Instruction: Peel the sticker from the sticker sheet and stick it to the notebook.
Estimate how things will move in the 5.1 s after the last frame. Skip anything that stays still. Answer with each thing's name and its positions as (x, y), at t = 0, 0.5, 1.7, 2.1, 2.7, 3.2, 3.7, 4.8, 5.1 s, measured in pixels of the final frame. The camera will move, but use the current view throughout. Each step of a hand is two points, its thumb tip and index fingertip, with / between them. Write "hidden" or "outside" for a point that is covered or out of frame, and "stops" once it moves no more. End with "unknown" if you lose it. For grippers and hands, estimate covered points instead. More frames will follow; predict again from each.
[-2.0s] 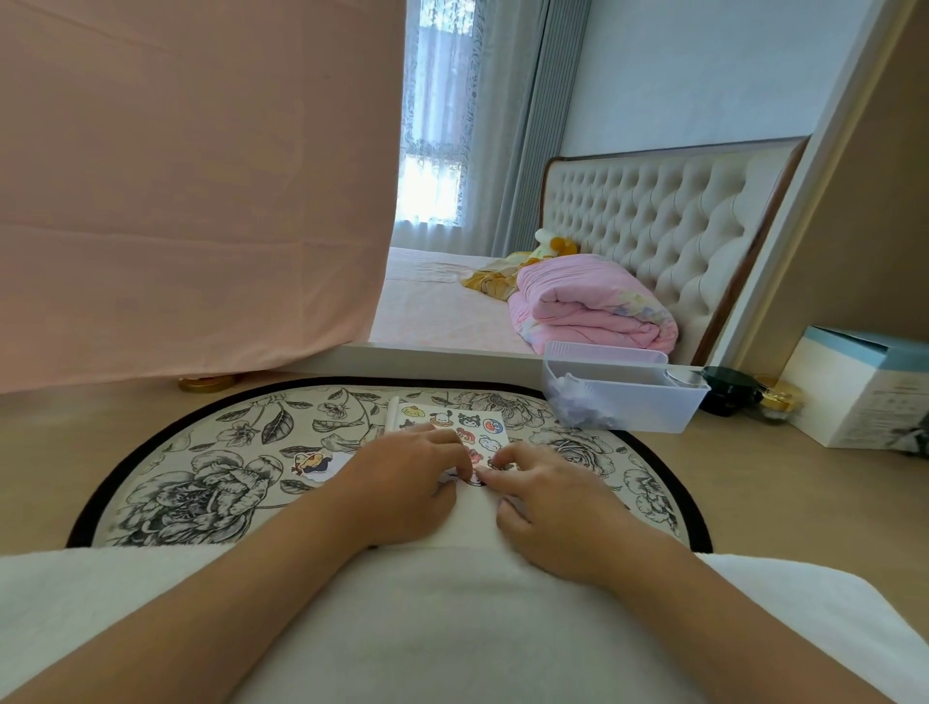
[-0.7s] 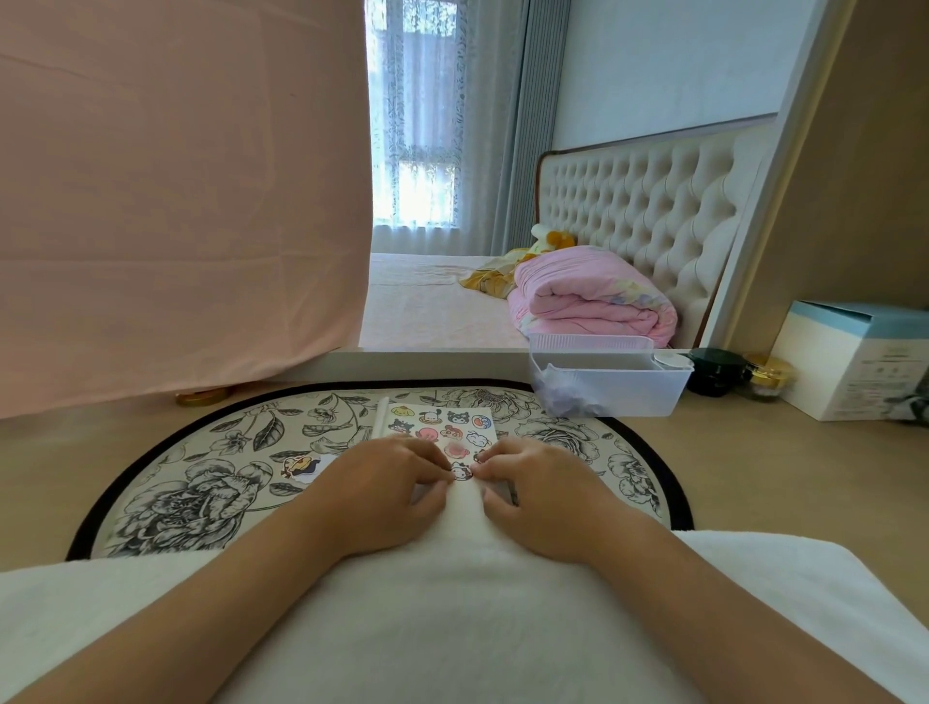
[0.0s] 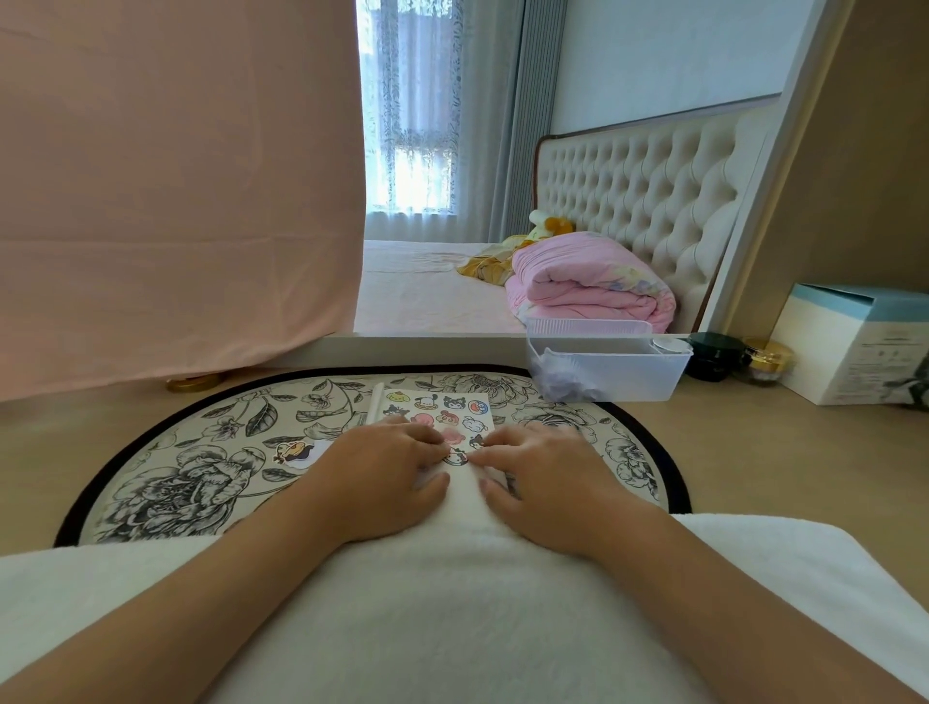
dark-haired cartoon character sticker: (292, 451) (292, 451) (292, 443) (293, 424) (327, 410) (441, 397) (439, 401) (430, 402) (432, 406)
left hand: (451, 469)/(462, 445) (454, 475)/(447, 467) (297, 446)/(297, 432) (287, 414)/(281, 420) (323, 413)/(320, 410) (440, 388)/(441, 393) (436, 407)/(440, 417) (429, 399)/(433, 404) (433, 404)/(435, 411)
right hand: (477, 471)/(461, 452) (476, 475)/(460, 454) (305, 445)/(310, 427) (300, 438)/(308, 417) (334, 408)/(332, 409) (447, 394)/(442, 397) (444, 406)/(444, 416) (436, 403)/(438, 403) (438, 405)/(436, 412)

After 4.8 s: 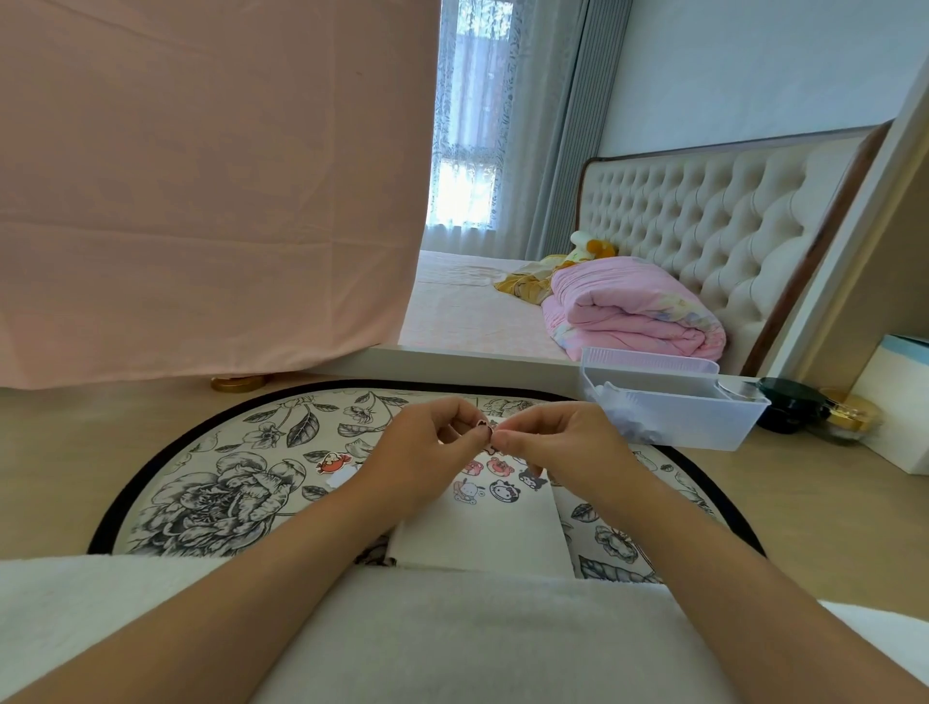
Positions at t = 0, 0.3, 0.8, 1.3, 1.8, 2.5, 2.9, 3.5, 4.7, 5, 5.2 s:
dark-haired cartoon character sticker: (486, 433) (488, 437) (487, 445) (492, 442) (499, 431) (493, 431) (493, 421) (528, 385) (568, 393) (554, 389) (553, 382)
left hand: (485, 429)/(490, 435) (488, 435)/(492, 443) (483, 439)/(488, 449) (487, 436)/(489, 445) (497, 424)/(495, 429) (487, 426)/(492, 440) (488, 413)/(489, 427) (526, 389)/(528, 399) (556, 392)/(564, 411) (541, 392)/(557, 403) (544, 383)/(561, 400)
right hand: (494, 435)/(495, 435) (494, 436)/(493, 445) (495, 440)/(494, 455) (498, 437)/(491, 449) (506, 422)/(495, 440) (499, 423)/(493, 439) (498, 411)/(494, 422) (536, 383)/(530, 390) (614, 369)/(611, 362) (553, 394)/(560, 391) (556, 388)/(558, 392)

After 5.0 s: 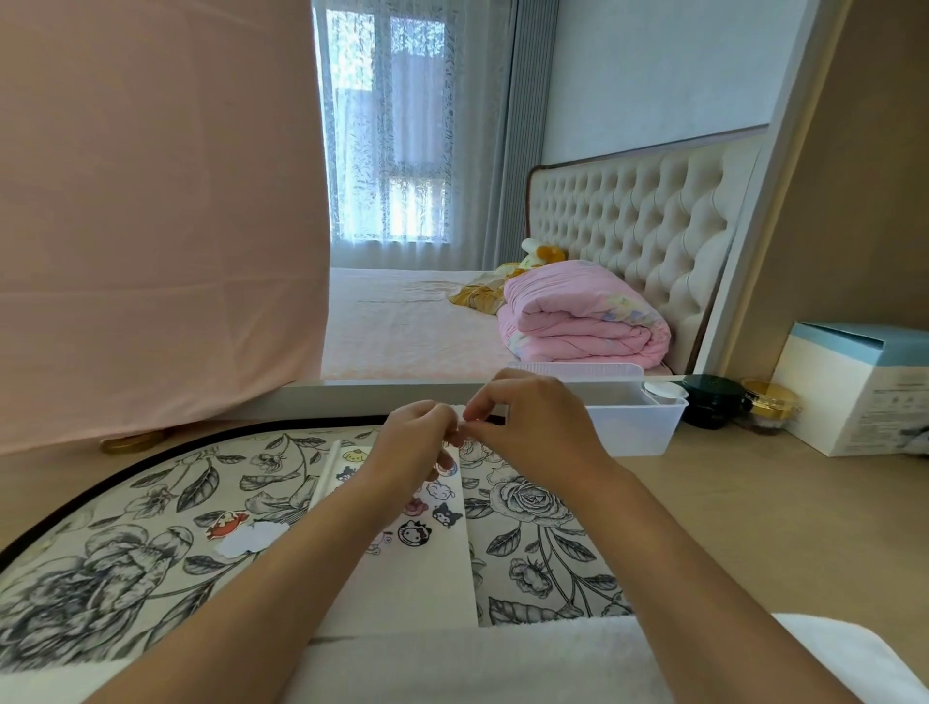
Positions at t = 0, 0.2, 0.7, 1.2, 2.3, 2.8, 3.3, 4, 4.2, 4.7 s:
dark-haired cartoon character sticker: (459, 417) (457, 410) (410, 428) (371, 468) (445, 546) (444, 553) stops
left hand: (449, 420)/(464, 432) (450, 412)/(468, 428) (386, 428)/(394, 438) (357, 466)/(358, 488) (412, 539)/(422, 510) (413, 552)/(442, 539) (414, 566)/(443, 544) (426, 578)/(448, 571) (435, 592)/(471, 558) (435, 592)/(447, 570)
right hand: (457, 423)/(463, 419) (460, 416)/(462, 420) (417, 432)/(408, 440) (390, 455)/(404, 435) (437, 524)/(458, 555) (436, 536)/(452, 544) (459, 542)/(438, 519) (469, 568)/(445, 539) (465, 568)/(435, 528) (472, 567)/(441, 539)

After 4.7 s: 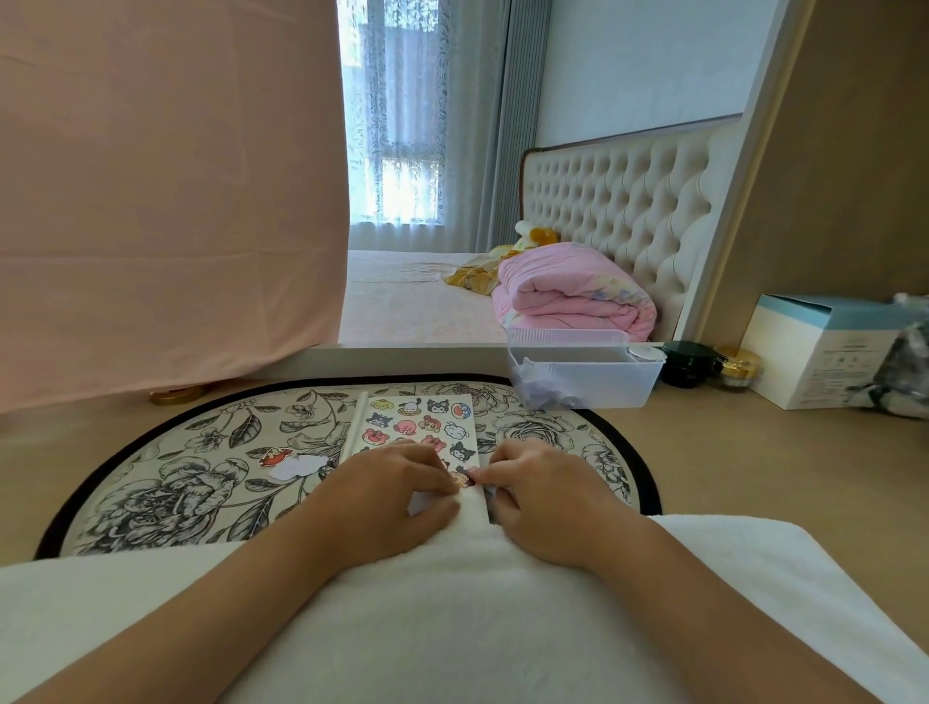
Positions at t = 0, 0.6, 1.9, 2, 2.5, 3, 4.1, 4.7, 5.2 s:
red and white cartoon sticker: (276, 457) (276, 457) (276, 457) (277, 457) (285, 457) (305, 431) (402, 402) (396, 424) (391, 415)
left hand: (458, 496)/(464, 486) (457, 496)/(468, 462) (284, 466)/(298, 438) (287, 466)/(298, 445) (292, 457)/(298, 441) (290, 436)/(292, 421) (393, 395)/(396, 396) (388, 422)/(387, 429) (381, 415)/(385, 422)
right hand: (486, 482)/(459, 464) (487, 477)/(459, 471) (283, 470)/(299, 445) (282, 466)/(298, 449) (295, 446)/(295, 450) (294, 426)/(297, 422) (410, 395)/(404, 398) (401, 420)/(394, 425) (395, 412)/(401, 418)

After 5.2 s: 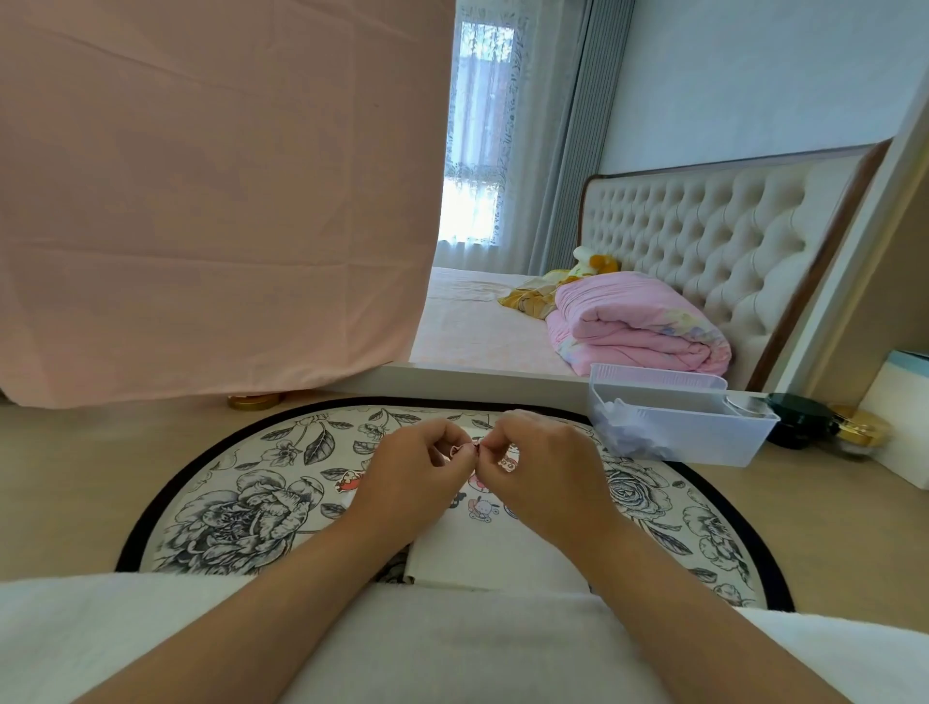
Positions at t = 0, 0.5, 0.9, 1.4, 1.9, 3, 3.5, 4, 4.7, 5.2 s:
red and white cartoon sticker: (476, 450) (461, 442) (460, 443) (460, 443) (466, 447) (474, 441) (474, 427) (478, 430) (503, 411) (563, 410)
left hand: (468, 450)/(473, 458) (468, 438)/(474, 446) (469, 442)/(473, 454) (469, 441)/(474, 455) (474, 445)/(477, 459) (473, 438)/(473, 451) (467, 432)/(479, 448) (480, 431)/(483, 442) (501, 410)/(503, 424) (548, 421)/(557, 436)
right hand: (486, 449)/(491, 456) (478, 445)/(475, 450) (479, 446)/(475, 455) (483, 444)/(481, 453) (483, 448)/(482, 461) (480, 437)/(475, 451) (490, 425)/(484, 443) (483, 428)/(477, 445) (508, 413)/(506, 416) (651, 384)/(646, 381)

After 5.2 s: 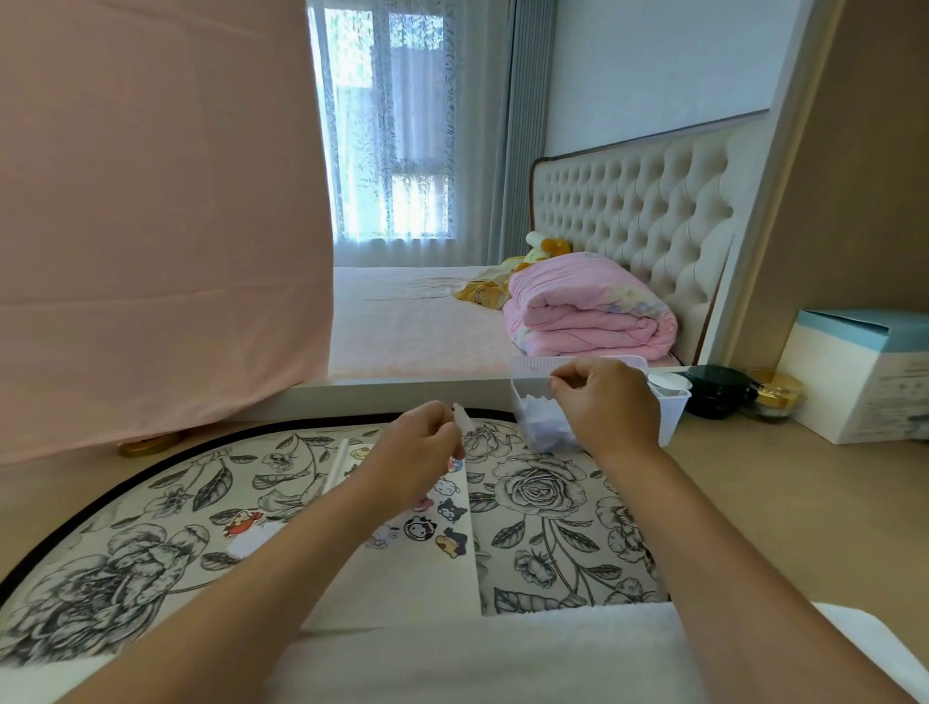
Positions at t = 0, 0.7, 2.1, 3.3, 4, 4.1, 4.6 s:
red and white cartoon sticker: (462, 418) (400, 449) (340, 511) (329, 568) stops
left hand: (448, 431)/(458, 446) (394, 451)/(403, 467) (327, 549)/(331, 476) (321, 582)/(335, 565) (317, 588)/(354, 537) (315, 588)/(341, 546) (316, 610)/(360, 564)
right hand: (555, 377)/(552, 374) (408, 447)/(408, 448) (348, 509)/(367, 522) (356, 536)/(349, 506) (356, 586)/(346, 562) (356, 585)/(346, 562) (356, 582)/(342, 554)

